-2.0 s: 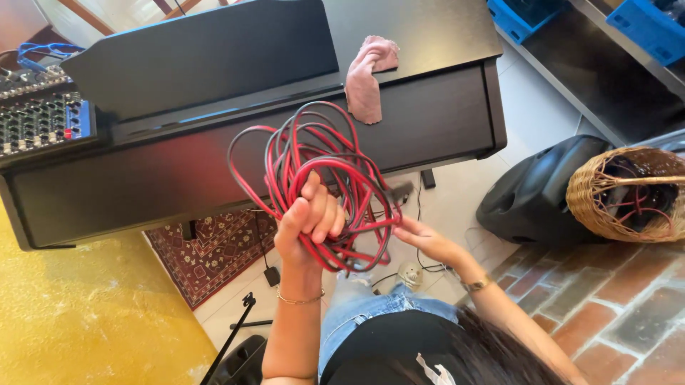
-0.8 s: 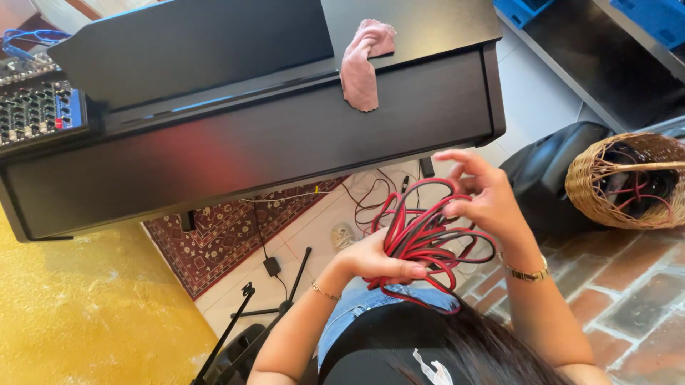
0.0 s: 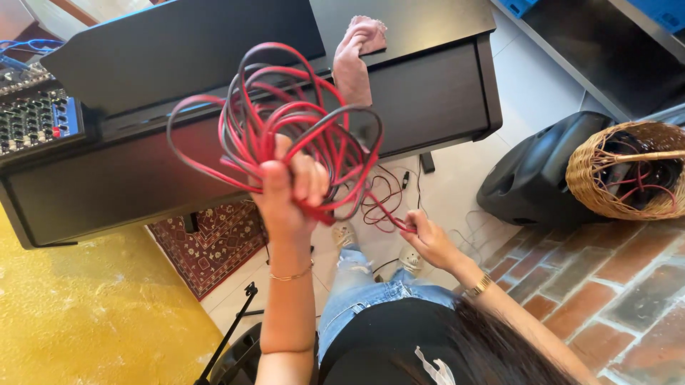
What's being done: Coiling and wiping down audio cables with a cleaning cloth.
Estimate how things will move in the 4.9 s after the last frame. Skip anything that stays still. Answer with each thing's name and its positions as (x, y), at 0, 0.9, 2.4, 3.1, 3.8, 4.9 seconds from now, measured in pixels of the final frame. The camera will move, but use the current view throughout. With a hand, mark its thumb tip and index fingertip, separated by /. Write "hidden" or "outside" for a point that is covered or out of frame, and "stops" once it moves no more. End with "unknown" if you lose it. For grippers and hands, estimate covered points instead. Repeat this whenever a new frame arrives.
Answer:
long red and black audio cable: (289, 139) (400, 202) (396, 209) (333, 161) (428, 206) (334, 180)
left hand: (267, 169)/(287, 159) (354, 237)/(386, 195) (356, 242)/(383, 213) (368, 153)/(370, 156) (424, 246)/(438, 220) (296, 210)/(312, 198)
right hand: (403, 233)/(410, 220) (458, 186)/(449, 182) (440, 179)/(444, 173) (429, 234)/(416, 222) (444, 221)/(451, 159) (480, 179)/(475, 188)

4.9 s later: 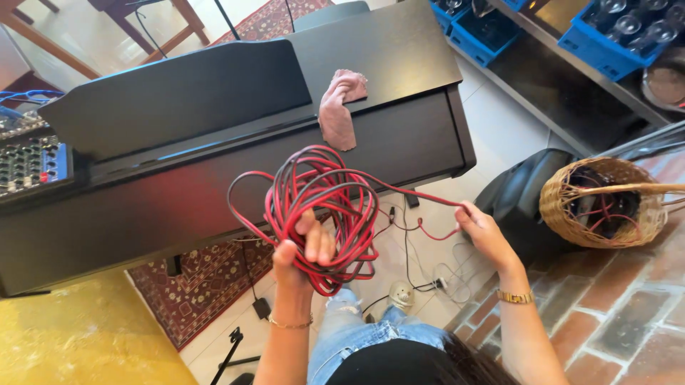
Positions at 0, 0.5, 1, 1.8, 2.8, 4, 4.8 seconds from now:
long red and black audio cable: (319, 214) (335, 204) (338, 190) (384, 206) (389, 210) (408, 241) (281, 207)
left hand: (282, 245)/(297, 233) (293, 202)/(310, 214) (341, 193)/(354, 189) (420, 231)/(409, 230) (383, 244)/(394, 224) (415, 293)/(417, 262) (339, 213)/(335, 204)
right hand: (457, 210)/(454, 219) (510, 196)/(502, 197) (444, 222)/(441, 224) (424, 249)/(427, 241) (441, 214)/(420, 213) (472, 240)/(446, 208) (417, 275)/(415, 269)

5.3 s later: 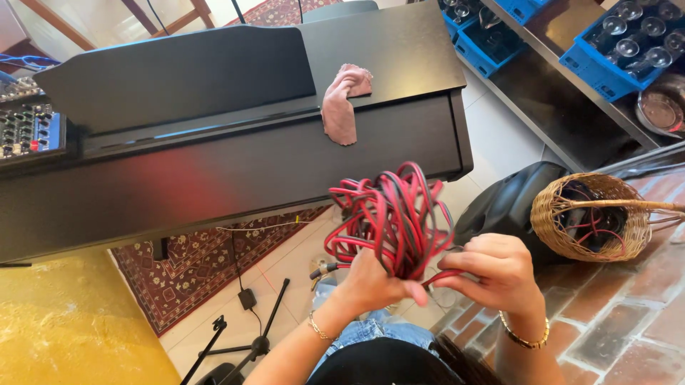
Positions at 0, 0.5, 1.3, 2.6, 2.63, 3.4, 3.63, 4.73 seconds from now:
long red and black audio cable: (391, 222) (419, 254) (357, 202) (402, 247) (402, 250) (390, 258) (381, 230) (429, 234)
left hand: (434, 297)/(416, 263) (408, 312)/(409, 286) (333, 240)/(341, 223) (411, 305)/(398, 268) (409, 307)/(399, 275) (332, 304)/(349, 285) (376, 298)/(374, 274) (434, 276)/(433, 269)
right hand: (436, 283)/(447, 261) (450, 299)/(478, 264) (433, 231)/(424, 236) (431, 288)/(442, 237) (434, 285)/(445, 236) (447, 264)/(434, 235) (444, 247)/(425, 231) (475, 253)/(448, 234)

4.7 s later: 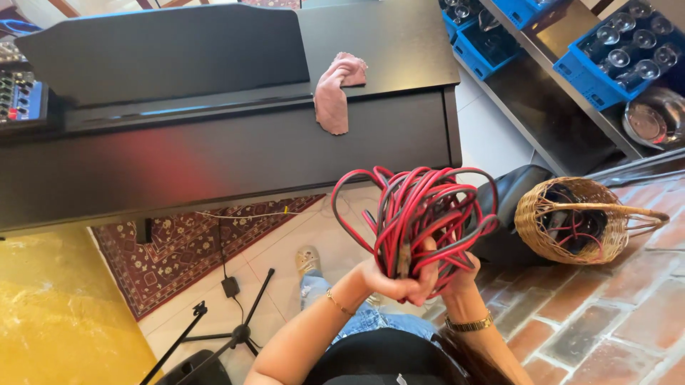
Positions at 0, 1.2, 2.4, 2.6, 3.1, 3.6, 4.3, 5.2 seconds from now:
long red and black audio cable: (420, 227) (418, 149) (401, 153) (388, 158) (352, 89) (355, 60) (400, 14) (356, 7)
left hand: (421, 266)/(420, 260) (353, 131)/(357, 134) (371, 130)/(373, 101) (353, 130)/(360, 103) (335, 93)/(324, 83) (347, 74)/(333, 67) (402, 27)/(383, 6) (356, 16)/(339, 13)
right hand: (463, 249)/(438, 229) (439, 160)/(449, 129) (408, 137)/(388, 137) (403, 143)/(389, 142) (398, 113)/(414, 104) (349, 70)/(374, 49) (406, 37)/(404, 22) (378, 46)/(385, 42)

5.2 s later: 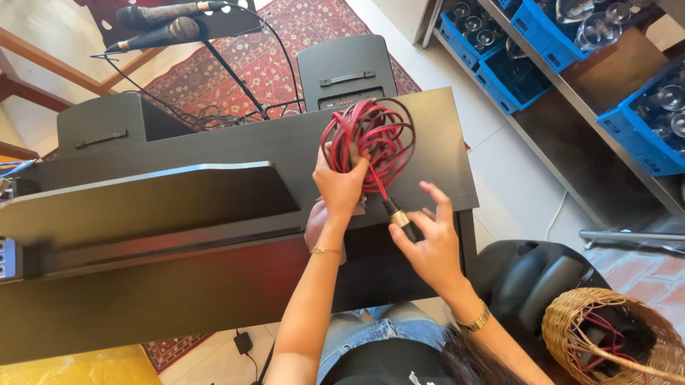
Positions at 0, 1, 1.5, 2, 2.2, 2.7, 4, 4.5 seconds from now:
long red and black audio cable: (369, 144) (393, 129) (405, 131) (451, 152) stops
pink cleaning cloth: (319, 225) (319, 225) (362, 190) (379, 243) (430, 274) (477, 343) outside outside
left hand: (368, 156)/(347, 151) (367, 144)/(383, 144) (364, 210)/(346, 185) (364, 251)/(357, 240) (426, 308)/(421, 269) (465, 367)/(461, 348) outside outside
right hand: (394, 228)/(403, 219) (420, 164)/(432, 146) (431, 188)/(456, 139) (451, 241)/(477, 202) (468, 301)/(440, 252) (493, 367)/(500, 337) outside (588, 346)/(643, 338)

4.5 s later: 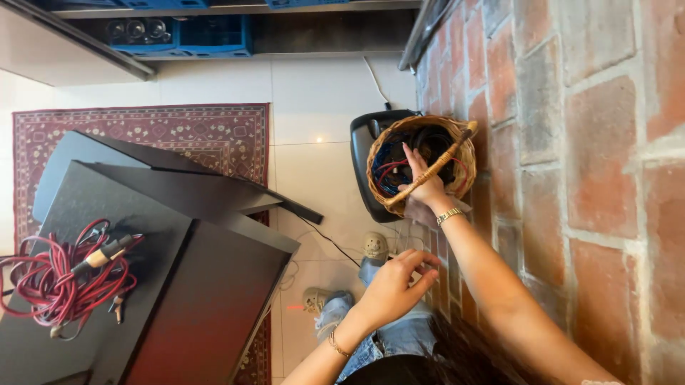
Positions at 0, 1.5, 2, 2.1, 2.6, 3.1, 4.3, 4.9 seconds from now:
pink cleaning cloth: (433, 212) (420, 378) outside outside outside outside (276, 381) (397, 278)
short red and black audio cable: (394, 171) (399, 295) (316, 300) (314, 301) (310, 295) (305, 290) (280, 259) (340, 278)
left hand: (434, 275)/(437, 265) outside outside outside outside outside (239, 383)/(257, 339) outside
right hand: (399, 186)/(406, 144) (457, 344)/(465, 344) (262, 384)/(280, 380) (249, 384)/(270, 379) (242, 378)/(262, 372) (237, 372)/(259, 365) (257, 317)/(270, 322) (420, 223)/(416, 230)

